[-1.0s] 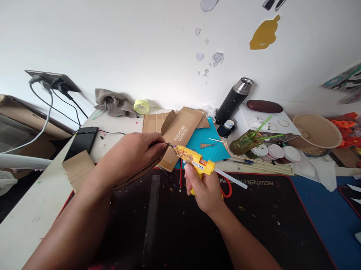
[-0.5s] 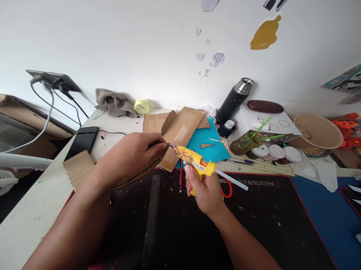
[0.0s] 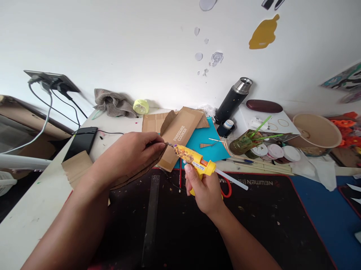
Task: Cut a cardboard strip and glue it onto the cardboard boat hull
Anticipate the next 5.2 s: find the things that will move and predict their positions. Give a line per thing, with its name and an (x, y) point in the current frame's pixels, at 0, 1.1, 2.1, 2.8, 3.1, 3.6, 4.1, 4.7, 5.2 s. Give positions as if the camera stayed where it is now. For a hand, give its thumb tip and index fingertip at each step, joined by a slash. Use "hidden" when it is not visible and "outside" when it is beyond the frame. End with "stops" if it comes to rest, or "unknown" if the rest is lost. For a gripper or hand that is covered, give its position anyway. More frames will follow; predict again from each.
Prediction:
yellow hot glue gun: (195, 160) (195, 159) (210, 151) (212, 152) (212, 152) (211, 153) stops
cardboard boat hull: (138, 174) (139, 173) (167, 183) (166, 201) (167, 200) (170, 194) stops
left hand: (165, 144)/(162, 149) (166, 143)/(163, 147) (191, 147)/(184, 151) (199, 154)/(190, 150) (196, 153)/(186, 153) stops
right hand: (185, 163)/(189, 185) (183, 162)/(184, 176) (197, 152)/(192, 158) (196, 154)/(195, 155) (196, 154)/(194, 155) (193, 156)/(190, 155) stops

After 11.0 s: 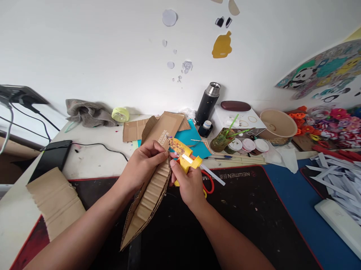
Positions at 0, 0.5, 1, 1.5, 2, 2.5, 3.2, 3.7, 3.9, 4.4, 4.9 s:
cardboard boat hull: (148, 200) (148, 200) (148, 200) (149, 199) (149, 199) (151, 199) (152, 197) (154, 195) (155, 192) (155, 194) (153, 195)
left hand: (173, 152)/(163, 154) (173, 152)/(163, 155) (173, 152)/(163, 154) (173, 152)/(162, 155) (173, 152)/(163, 155) (174, 152)/(165, 155) (170, 151)/(166, 154) (174, 152)/(169, 152) (172, 150)/(167, 149) (175, 153)/(170, 154) (175, 154)/(171, 155)
right hand: (169, 160)/(169, 159) (170, 160)/(169, 160) (170, 160)/(169, 159) (169, 160)/(169, 160) (167, 161)/(169, 160) (168, 160)/(170, 159) (170, 160)/(171, 154) (173, 157)/(174, 154) stops

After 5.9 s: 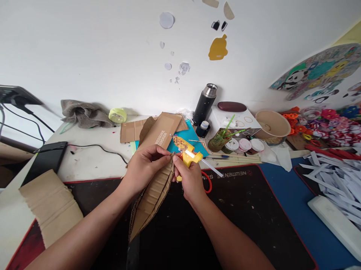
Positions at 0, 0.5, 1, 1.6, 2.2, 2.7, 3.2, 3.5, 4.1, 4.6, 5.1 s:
cardboard boat hull: (152, 196) (152, 196) (153, 196) (153, 196) (143, 200) (141, 202) (140, 202) (140, 201) (139, 201) (141, 200) (143, 190)
left hand: (176, 155)/(170, 156) (176, 155)/(169, 156) (176, 155)/(169, 156) (175, 154)/(169, 156) (174, 156)/(168, 155) (175, 158)/(168, 158) (175, 160)/(169, 160) (174, 159)/(168, 158) (173, 157)/(167, 157) (171, 155)/(165, 155) (167, 148)/(159, 149)
right hand: (171, 155)/(173, 159) (172, 155)/(174, 159) (172, 155)/(173, 159) (172, 155)/(173, 159) (177, 150)/(176, 154) (177, 152)/(174, 157) (176, 153)/(175, 159) (177, 152)/(174, 156) (174, 153)/(173, 159) stops

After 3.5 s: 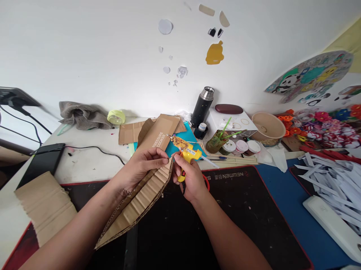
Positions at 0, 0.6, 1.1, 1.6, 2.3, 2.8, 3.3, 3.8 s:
yellow hot glue gun: (187, 150) (184, 151) (182, 152) (183, 152) (185, 151) (201, 145) (204, 146) (193, 149)
cardboard boat hull: (138, 202) (137, 202) (139, 201) (141, 191) (152, 190) (168, 175) (148, 138) (142, 135)
left hand: (172, 160)/(166, 159) (171, 159)/(165, 158) (169, 157)/(163, 157) (165, 149)/(157, 151) (166, 149)/(162, 146) (165, 157)/(177, 162) (139, 131)/(153, 130) (137, 129)/(147, 123)
right hand: (175, 154)/(172, 158) (172, 155)/(171, 160) (171, 155)/(171, 162) (171, 155)/(168, 159) (172, 153)/(174, 163) (189, 144)/(190, 156) (193, 142)/(187, 148) (178, 150)/(176, 152)

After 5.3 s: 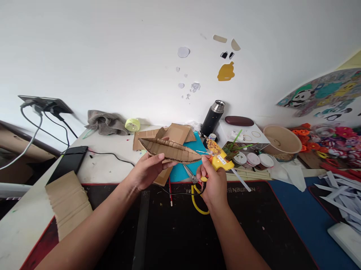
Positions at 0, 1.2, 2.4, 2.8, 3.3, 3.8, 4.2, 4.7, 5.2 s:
yellow hot glue gun: (219, 157) (202, 158) (196, 161) (196, 161) (196, 161) (200, 160) (193, 165) (190, 167) (189, 169)
cardboard boat hull: (170, 151) (154, 198) (154, 197) (158, 193) (164, 182) (155, 180) (144, 184) (144, 185) (148, 184)
left hand: (166, 153)/(169, 137) (179, 171)/(175, 178) (176, 167)/(175, 171) (179, 175)/(181, 180) (179, 177)/(188, 180) (170, 161)/(172, 167) (162, 151)/(167, 163) (163, 153)/(165, 169) (164, 152)/(167, 166)
right hand: (203, 154)/(204, 162) (188, 160)/(187, 164) (185, 162)/(181, 167) (186, 161)/(181, 168) (187, 162)/(181, 168) (194, 161)/(184, 168) (191, 169)/(178, 181) (187, 169)/(176, 185) (183, 171)/(173, 180)

